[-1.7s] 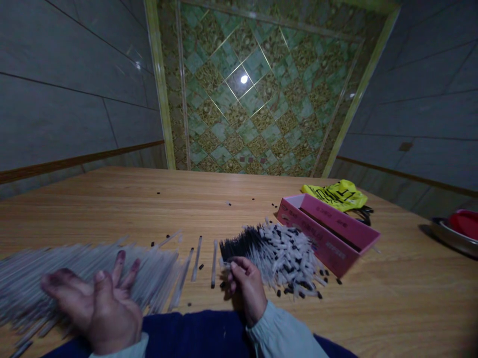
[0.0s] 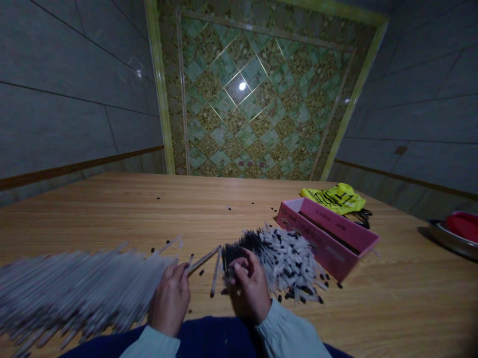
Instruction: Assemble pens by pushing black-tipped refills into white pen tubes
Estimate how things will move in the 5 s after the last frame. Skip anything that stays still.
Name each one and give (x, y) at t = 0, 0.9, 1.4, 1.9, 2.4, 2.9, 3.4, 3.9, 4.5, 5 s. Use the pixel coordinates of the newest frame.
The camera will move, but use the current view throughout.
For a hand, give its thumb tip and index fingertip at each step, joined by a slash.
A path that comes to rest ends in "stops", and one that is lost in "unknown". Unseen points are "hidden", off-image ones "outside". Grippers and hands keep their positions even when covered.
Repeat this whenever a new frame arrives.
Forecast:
translucent white pen tube: (200, 263) (211, 263) (210, 265) (209, 267) stops
right hand: (236, 262)/(241, 250) (238, 260)/(238, 259) (236, 262)/(236, 267) (234, 267)/(232, 263) (234, 270)/(234, 261) (235, 267)/(234, 270) (234, 273)/(234, 264) (234, 270)/(233, 267) (237, 268)/(239, 265) (233, 267)/(234, 268)

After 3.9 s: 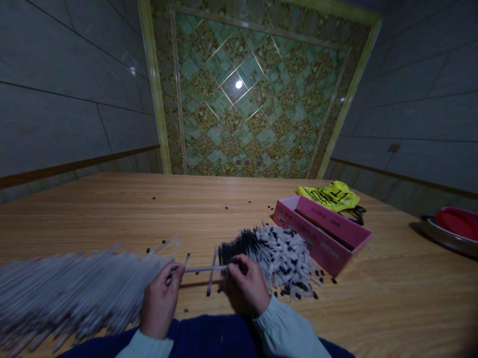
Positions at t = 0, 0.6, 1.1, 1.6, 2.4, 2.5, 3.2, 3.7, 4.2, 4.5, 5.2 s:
translucent white pen tube: (203, 268) (203, 266) (205, 269) (193, 262) (202, 263) (208, 268) (228, 273) (222, 282) (230, 272) (180, 274) (209, 292)
left hand: (184, 267)/(184, 269) (181, 266)/(182, 268) (185, 267)/(185, 269) (177, 265)/(177, 265) (186, 265)/(186, 267) (192, 268)/(191, 268) (206, 287)/(212, 280) (211, 284)/(208, 308) (211, 288)/(217, 285) (190, 272)/(195, 284) (202, 280)/(211, 278)
right hand: (230, 269)/(230, 266) (233, 266)/(235, 264) (229, 266)/(230, 267) (268, 240)/(266, 242) (231, 263)/(234, 263) (221, 273)/(223, 270) (222, 271)/(220, 277) (216, 286)/(214, 289) (223, 271)/(222, 277) (262, 242)/(261, 246) (202, 295)/(210, 305)

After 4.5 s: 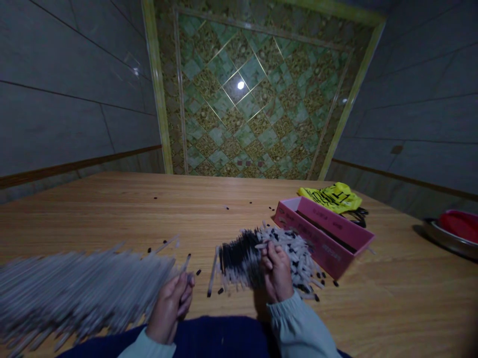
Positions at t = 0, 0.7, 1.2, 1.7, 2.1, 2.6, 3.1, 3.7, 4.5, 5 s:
translucent white pen tube: (180, 274) (209, 293) (203, 282) (209, 288) (122, 267) hidden hidden hidden hidden hidden
translucent white pen tube: (186, 264) (186, 264) (186, 264) (186, 264) (186, 264) (177, 270) (174, 276) (182, 270) (209, 280) (211, 284)
left hand: (191, 272)/(195, 285) (202, 281)/(211, 279) (204, 283)/(206, 279) (205, 287)/(213, 279) (126, 276)/(125, 268) (184, 275)/(187, 273) (181, 286)/(180, 285) (180, 278)/(185, 272) (190, 282)/(201, 274) (198, 287)/(204, 283)
right hand: (263, 243)/(261, 247) (202, 296)/(210, 306) (209, 289)/(212, 284) (220, 276)/(221, 280) (235, 261)/(232, 267) (289, 214)/(284, 219) (289, 217)/(284, 218) (237, 262)/(235, 258) (229, 271)/(232, 283) (228, 275)/(232, 284)

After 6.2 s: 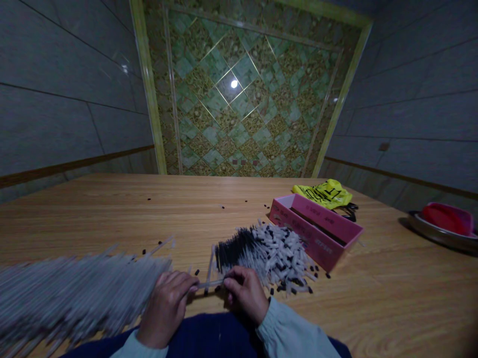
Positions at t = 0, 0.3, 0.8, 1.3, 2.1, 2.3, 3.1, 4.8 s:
translucent white pen tube: (208, 284) (207, 288) (180, 275) (177, 272) (189, 278) (193, 282) (189, 281) (121, 271)
left hand: (194, 287)/(201, 287) (190, 284)/(197, 288) (185, 271)/(187, 266) (183, 269)/(180, 266) (193, 273)/(190, 271) (195, 278)/(194, 272) (193, 278)/(191, 274) (128, 271)/(124, 268)
right hand: (222, 280)/(226, 286) (226, 275)/(230, 273) (232, 264)/(233, 274) (257, 245)/(259, 243) (220, 271)/(215, 273) (210, 289)/(204, 311) (202, 301)/(206, 313) (225, 276)/(228, 287)

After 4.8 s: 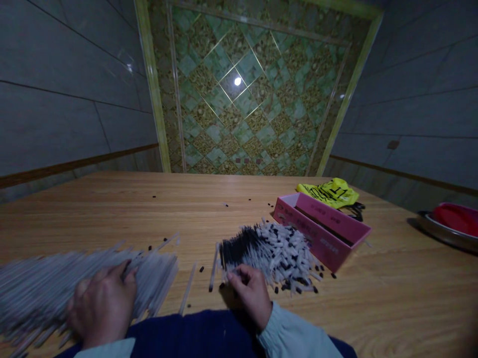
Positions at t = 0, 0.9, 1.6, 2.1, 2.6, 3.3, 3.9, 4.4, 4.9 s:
translucent white pen tube: (214, 267) (214, 267) (214, 267) (214, 258) (205, 262) (213, 280) (188, 274) (194, 275) (193, 275)
empty translucent pen tube: (187, 289) (193, 268) hidden hidden hidden hidden (198, 297) stops
left hand: (135, 267)/(131, 263) (188, 277)/(188, 281) (212, 281)/(215, 284) (202, 279)/(203, 288) (206, 272)/(209, 263) (200, 286)/(213, 274) (187, 264)/(185, 263) (191, 268)/(186, 264) (193, 269)/(190, 267)
right hand: (229, 273)/(232, 285) (223, 278)/(223, 286) (230, 278)/(223, 275) (211, 277)/(219, 275) (200, 303)/(201, 302) (220, 270)/(222, 293) (230, 264)/(231, 275) (218, 277)/(214, 293) (209, 291)/(217, 292)

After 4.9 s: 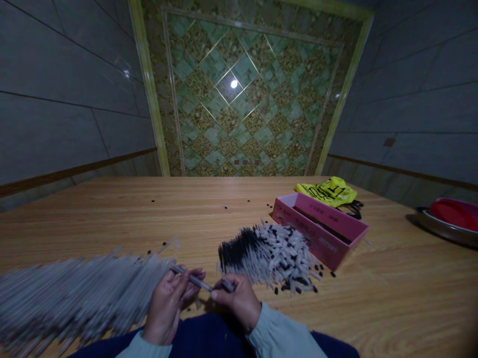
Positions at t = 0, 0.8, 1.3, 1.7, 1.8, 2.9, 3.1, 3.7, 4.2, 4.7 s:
translucent white pen tube: (192, 278) (191, 278) (191, 279) (191, 279) (192, 280) (191, 280) (185, 278) (183, 277) (141, 282) hidden
empty translucent pen tube: (197, 301) (197, 301) (197, 301) (197, 301) (197, 301) (197, 301) (197, 301) (197, 301) (197, 301) (187, 274)
thin black-tipped refill: hidden hidden hidden hidden hidden hidden hidden (221, 294) (210, 281) (218, 257)
left hand: (193, 272)/(189, 270) (192, 271)/(188, 271) (194, 272)/(190, 272) (193, 272)/(190, 273) (193, 272)/(190, 273) (193, 272)/(189, 272) (190, 271)/(185, 271) (184, 268)/(180, 270) (147, 266)/(149, 264) (189, 285)/(187, 264)
right hand: (209, 294)/(217, 294) (211, 293)/(217, 288) (208, 295)/(216, 293) (216, 283)/(216, 299) (216, 284)/(216, 298) (213, 284)/(213, 299) (207, 300)/(218, 292) (219, 286)/(219, 291) (228, 283)/(229, 287) (230, 270)/(230, 278)

